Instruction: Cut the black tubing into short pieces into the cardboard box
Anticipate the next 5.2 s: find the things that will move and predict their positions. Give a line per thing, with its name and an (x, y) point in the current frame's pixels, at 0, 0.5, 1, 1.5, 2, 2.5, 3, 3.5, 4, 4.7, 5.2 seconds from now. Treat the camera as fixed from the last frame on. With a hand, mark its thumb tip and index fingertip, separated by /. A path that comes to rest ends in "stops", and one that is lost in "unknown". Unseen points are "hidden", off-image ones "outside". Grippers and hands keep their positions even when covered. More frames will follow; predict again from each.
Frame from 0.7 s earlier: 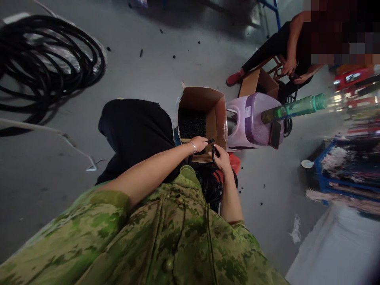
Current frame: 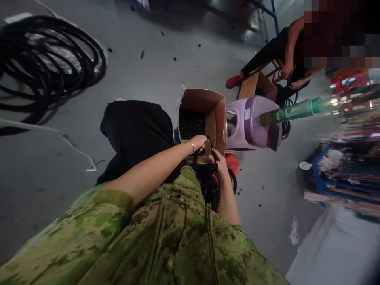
black-handled scissors: (213, 152) (216, 152) (215, 153) (214, 153) (212, 154) (213, 152) (212, 154) (208, 155) (206, 156) (208, 155) (210, 156)
left hand: (206, 139)/(210, 143) (210, 143)/(212, 148) (210, 145)/(212, 149) (208, 145)/(210, 148) (209, 142)/(208, 145) (209, 142)/(208, 144) (207, 144)/(207, 146) (204, 144)/(205, 147) (204, 146)/(204, 148) (205, 144)/(205, 147) (207, 136)/(209, 140)

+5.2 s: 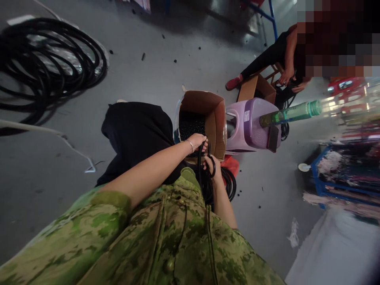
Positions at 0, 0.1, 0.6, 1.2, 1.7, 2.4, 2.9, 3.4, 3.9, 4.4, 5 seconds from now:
black tubing: (199, 155) (202, 155) (205, 143) (194, 157) (191, 158) (190, 158) (188, 156) (190, 157) (190, 157) (191, 157) (196, 155)
left hand: (207, 137)/(208, 141) (208, 135)/(210, 139) (209, 126)/(211, 130) (208, 131)/(208, 135) (209, 141)/(210, 145) (208, 144)/(209, 148) (207, 145)/(207, 149) (207, 144)/(207, 146) (208, 146)/(209, 148) (207, 142)/(207, 145) (208, 136)/(209, 140)
right hand: (205, 155)/(203, 156) (206, 156)/(206, 152) (199, 153)/(200, 151) (210, 153)/(209, 147) (208, 151)/(208, 143) (208, 153)/(207, 146) (206, 157)/(206, 154) (205, 155)/(205, 154) (206, 153)/(205, 149) (203, 152)/(202, 153) (202, 153)/(202, 154)

